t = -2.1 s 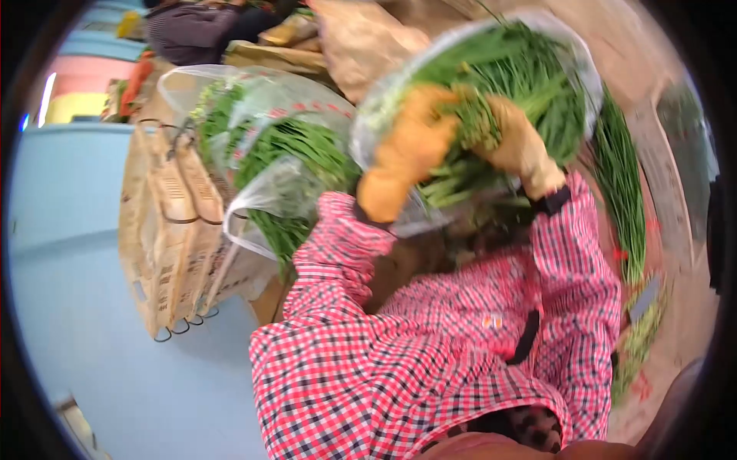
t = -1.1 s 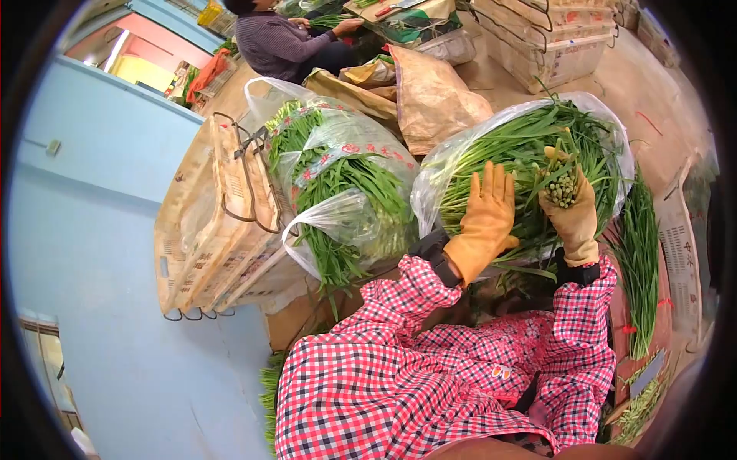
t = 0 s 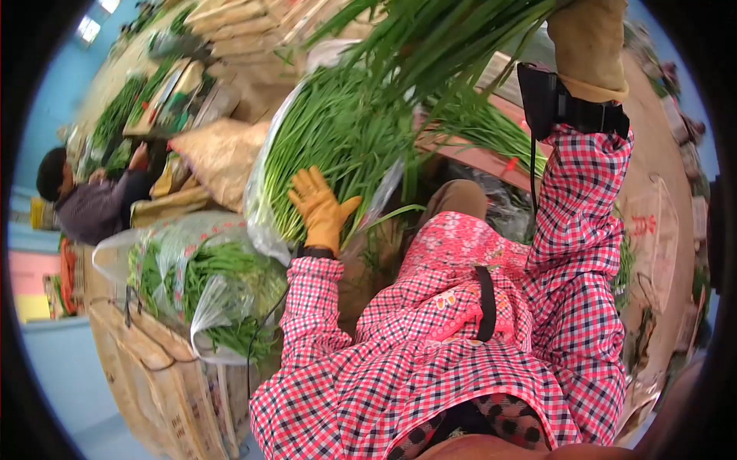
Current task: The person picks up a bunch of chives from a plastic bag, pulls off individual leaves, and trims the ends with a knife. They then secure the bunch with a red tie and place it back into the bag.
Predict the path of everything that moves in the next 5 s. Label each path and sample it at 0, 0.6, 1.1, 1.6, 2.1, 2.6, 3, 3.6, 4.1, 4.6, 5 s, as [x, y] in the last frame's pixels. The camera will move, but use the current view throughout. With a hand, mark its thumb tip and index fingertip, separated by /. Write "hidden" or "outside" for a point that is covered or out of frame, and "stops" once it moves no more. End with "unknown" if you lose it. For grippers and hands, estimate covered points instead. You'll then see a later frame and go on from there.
bunch of green chives: [461, 32] [603, 198] [544, 268] [529, 225] [606, 199] [623, 167] [622, 156] [541, 116] [533, 167] [493, 152] [457, 156]
left hand: [356, 199]/[311, 168] [522, 249]/[554, 253] [539, 239]/[559, 247] [543, 197]/[553, 195] [602, 208]/[608, 201] [607, 189]/[617, 185] [616, 166]/[621, 155] [553, 99]/[543, 77] [531, 158]/[554, 130] [485, 141]/[525, 108] [445, 172]/[506, 129]

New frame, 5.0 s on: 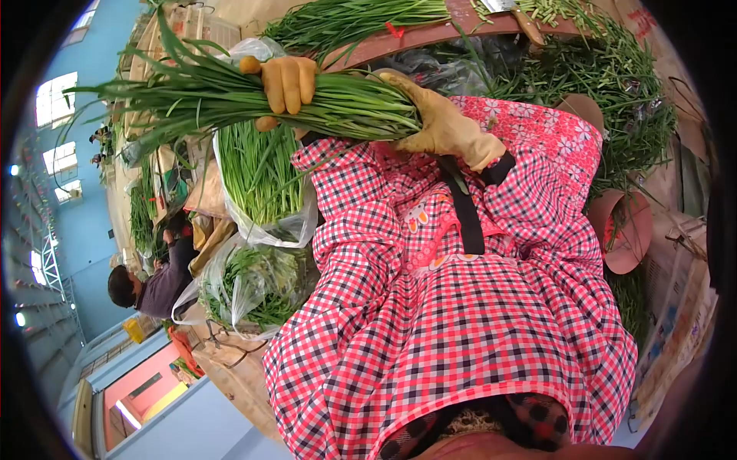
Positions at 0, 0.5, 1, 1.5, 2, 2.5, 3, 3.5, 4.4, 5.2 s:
bunch of green chives: [271, 98] [249, 114] [307, 120] [411, 111] [400, 98] [440, 7] [457, 17] [439, 25] [430, 31] [432, 11]
cleaver with wooden handle: [510, 9] [510, 9] [510, 9] [510, 9] [510, 9] outside hidden outside outside hidden
left hand: [261, 127]/[241, 55] [237, 145]/[203, 97] [256, 118]/[243, 81] [448, 143]/[414, 47] [442, 102]/[446, 72] [466, 23]/[466, 5] [480, 21]/[462, 3] [463, 20]/[454, 3] [461, 24]/[457, 9] [521, 117]/[528, 109]
right hand: [395, 147]/[384, 85] [379, 130]/[364, 85] [445, 98]/[407, 76] [483, 85]/[444, 66] [511, 68]/[471, 48] [538, 26]/[545, 11] [615, 29]/[614, 21] [566, 41]/[570, 31] [513, 7]/[519, 4] outside/[472, 22]

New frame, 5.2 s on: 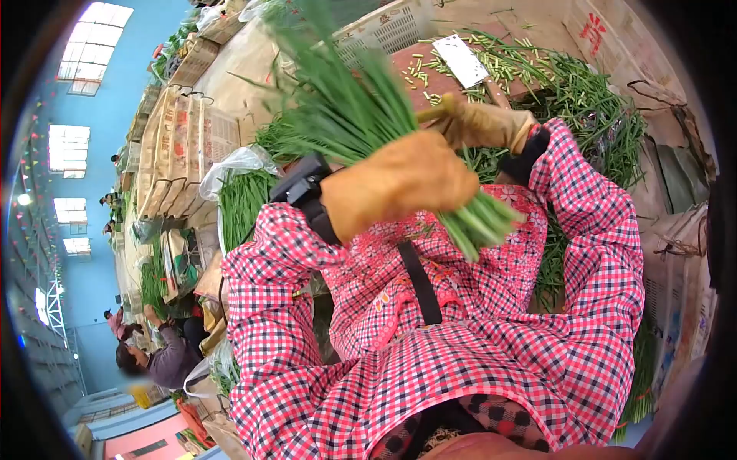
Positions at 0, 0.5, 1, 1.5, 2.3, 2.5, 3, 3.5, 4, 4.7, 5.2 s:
bunch of green chives: [374, 132] [417, 156] [432, 4] [428, 11] [439, 7] [440, 46] [472, 68] [473, 85] [443, 116] [475, 129] [465, 125]
left hand: [446, 191]/[450, 183] [465, 250]/[476, 236] [463, 65]/[432, 19] [443, 33]/[441, 15] [461, 68]/[454, 52] [461, 93]/[458, 76] [466, 119]/[463, 109] [467, 132]/[465, 121] [444, 148]/[440, 136] [460, 169]/[448, 140] [455, 159]/[448, 140]
right hand: [448, 95]/[412, 131] [398, 167]/[385, 161] [402, 20]/[400, 1] [396, 23]/[406, 7] [407, 20]/outside outside outside outside unknown

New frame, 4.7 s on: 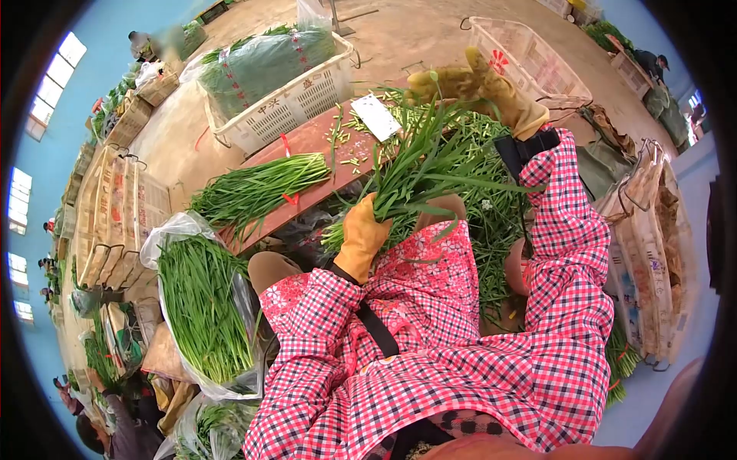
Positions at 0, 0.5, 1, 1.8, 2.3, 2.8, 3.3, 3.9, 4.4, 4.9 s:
bunch of green chives: [401, 178] [391, 176] [392, 182] [324, 164] [393, 128] [360, 146] [385, 149] [374, 160] [334, 160] [303, 186]
left hand: [390, 217]/[376, 192] [385, 209]/[377, 192] [387, 211]/[377, 192] [343, 160]/[345, 152] [415, 136]/[424, 128] [381, 149]/[387, 143] [405, 160]/[409, 155] [392, 161]/[395, 157] [349, 148]/[354, 144] [284, 152]/[290, 150]
right hand: [445, 79]/[421, 90] [463, 63]/[442, 65] [582, 12]/[570, 10] [557, 19]/[544, 20] outside [497, 2]/[489, 1] [627, 157]/[617, 154] [578, 239]/[573, 238] [591, 255]/[585, 253] [595, 257]/[595, 252]

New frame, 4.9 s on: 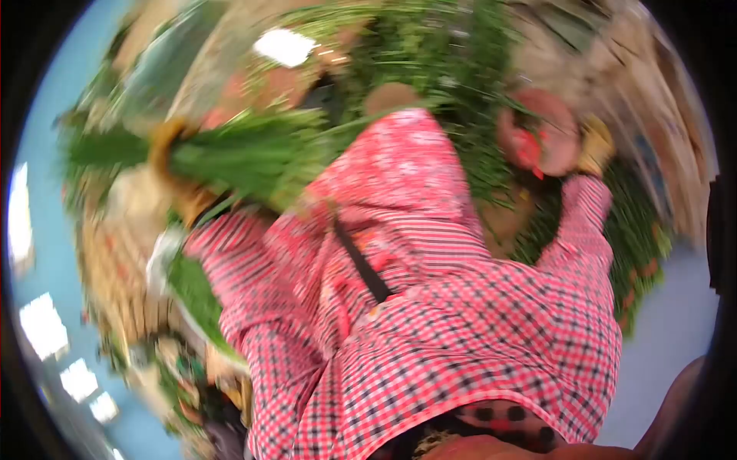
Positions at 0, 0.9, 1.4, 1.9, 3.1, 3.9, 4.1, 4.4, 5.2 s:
bunch of green chives: [201, 155] [187, 165] [189, 106] [173, 152] [176, 222] [184, 225] [184, 224] [181, 234] [177, 242]
left hand: [165, 133]/[171, 128] [138, 157]/[145, 153] [236, 95]/[230, 76] [162, 131]/[170, 114] [114, 247]/[130, 249] [113, 244]/[127, 245] [114, 243]/[128, 242] [113, 258]/[125, 255] [122, 263]/[134, 259]
right hand: [589, 123]/[587, 118] [502, 138]/[496, 108] [118, 120]/[134, 69] [161, 161]/[141, 90] [306, 83]/[282, 90] [343, 131]/[324, 116] [280, 186]/[235, 185] [355, 180]/[332, 171] [250, 202]/[250, 199]

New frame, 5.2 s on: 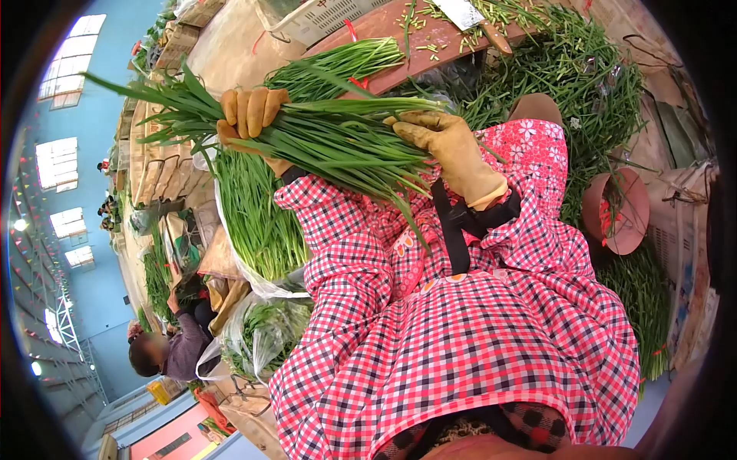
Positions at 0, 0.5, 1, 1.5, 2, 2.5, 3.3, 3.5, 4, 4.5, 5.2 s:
bunch of green chives: [294, 129] [308, 118] [315, 111] [320, 111] [328, 107] [350, 107] [340, 127] [340, 137] [337, 143] [327, 146] [326, 148]
left hand: [214, 124]/[229, 126] [226, 102]/[236, 110] [238, 96]/[250, 102] [252, 91]/[269, 93] [257, 80]/[275, 83] [293, 67]/[306, 72] [290, 97]/[300, 103] [287, 111]/[297, 116] [283, 128]/[297, 125] [277, 125]/[290, 128] [276, 136]/[286, 134]
right hand: [398, 127]/[392, 123] [452, 104]/[445, 105] [427, 106]/[407, 74] [498, 95]/[488, 89] [456, 123]/[449, 120] [516, 142]/[508, 146] [417, 125]/[414, 106] [422, 140]/[411, 122] [457, 128]/[442, 124] [390, 146]/[379, 125] [379, 114]/[373, 117]

